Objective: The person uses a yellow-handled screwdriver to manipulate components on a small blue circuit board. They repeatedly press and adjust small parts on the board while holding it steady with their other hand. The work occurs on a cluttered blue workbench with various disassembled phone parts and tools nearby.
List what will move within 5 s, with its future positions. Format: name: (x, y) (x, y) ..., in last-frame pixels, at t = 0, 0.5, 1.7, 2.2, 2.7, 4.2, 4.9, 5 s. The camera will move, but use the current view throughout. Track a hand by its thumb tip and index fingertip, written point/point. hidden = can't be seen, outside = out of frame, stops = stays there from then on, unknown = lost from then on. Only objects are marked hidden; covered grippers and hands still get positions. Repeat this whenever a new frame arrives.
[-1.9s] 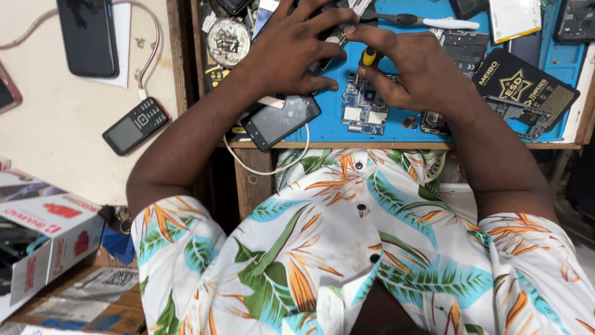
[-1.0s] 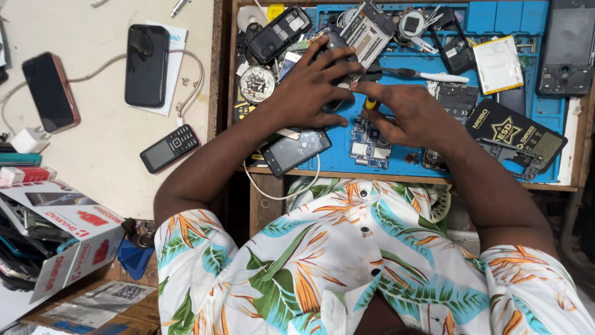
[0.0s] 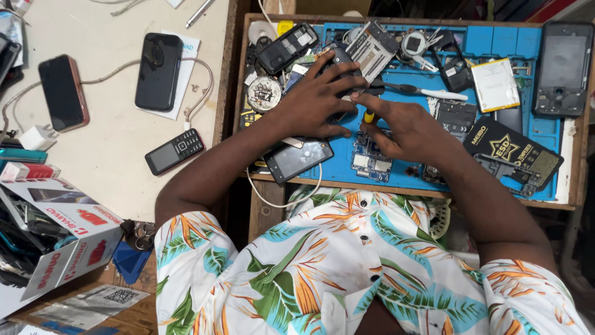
yellow-handled screwdriver: (368, 117) (365, 122) (363, 134) (360, 132) (361, 128) (363, 122) stops
small blue circuit board: (373, 158) (373, 158) (374, 156) (374, 155) (373, 154) (374, 141) stops
left hand: (346, 138)/(355, 111) (356, 134)/(371, 115) (353, 161)/(366, 120) (354, 159)/(364, 119) (357, 170)/(366, 119) (355, 159)/(361, 112) stops
right hand: (366, 132)/(357, 98) (360, 139)/(356, 104) (360, 148)/(360, 123) (359, 148)/(356, 118) (358, 143)/(359, 110) (359, 135)/(369, 107) stops

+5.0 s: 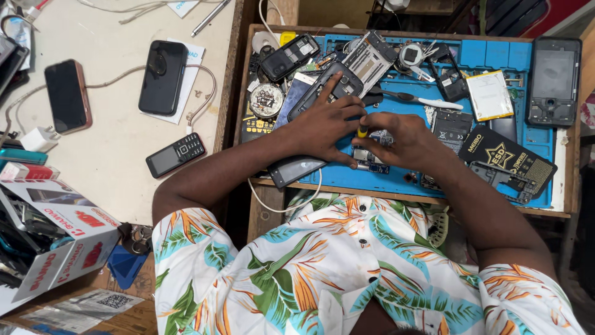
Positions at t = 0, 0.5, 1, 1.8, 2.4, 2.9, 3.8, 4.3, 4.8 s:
right hand: (357, 147)/(366, 120) (358, 150)/(362, 121) (358, 148)/(364, 120) (360, 145)/(364, 120) (359, 146)/(364, 121) (364, 141)/(368, 121) (363, 143)/(367, 129) (367, 140)/(381, 124) (365, 147)/(377, 127)

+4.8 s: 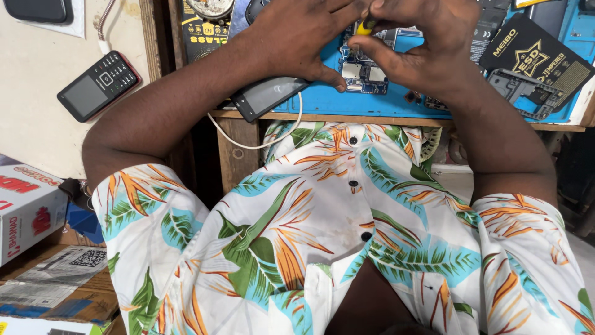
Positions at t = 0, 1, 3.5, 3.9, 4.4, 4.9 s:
yellow-handled screwdriver: (363, 29) (352, 51) hidden (391, 8) (372, 31) (372, 29)
left hand: (337, 91)/(365, 4) (336, 95)/(370, 2) (336, 93)/(364, 8) (336, 94)/(363, 10) stops
right hand: (360, 47)/(382, 14) (356, 64)/(364, 43) unknown

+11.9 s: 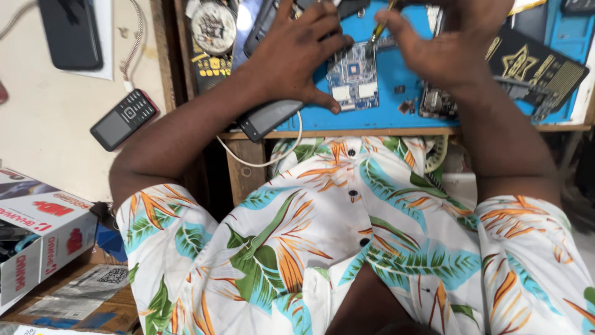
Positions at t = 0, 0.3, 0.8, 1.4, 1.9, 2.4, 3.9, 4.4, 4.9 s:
yellow-handled screwdriver: (380, 28) (368, 46) (358, 50) (366, 41) (359, 54) (354, 65) (359, 42) (354, 56) (351, 55)
right hand: (391, 18)/(414, 7) (357, 55)/(374, 33) (357, 66)/(361, 38) (353, 60)/(370, 24) (352, 64)/(366, 26) (349, 76)/(357, 38) (348, 61)/(361, 16) (347, 72)/(359, 29) (346, 68)/(359, 24)

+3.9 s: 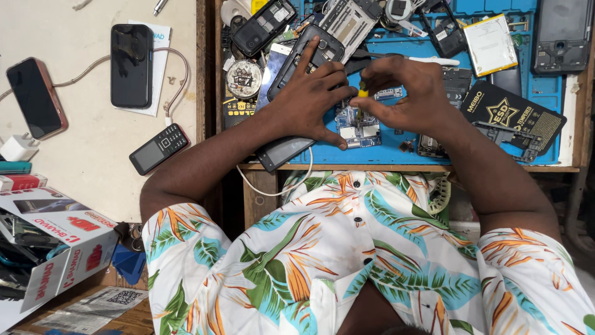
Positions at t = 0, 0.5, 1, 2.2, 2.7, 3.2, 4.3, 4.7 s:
left hand: (344, 151)/(348, 91) (345, 150)/(350, 90) (345, 149)/(348, 89) (345, 149)/(352, 88) (345, 147)/(349, 88) (343, 148)/(350, 87) (344, 146)/(349, 85) (344, 144)/(352, 78)

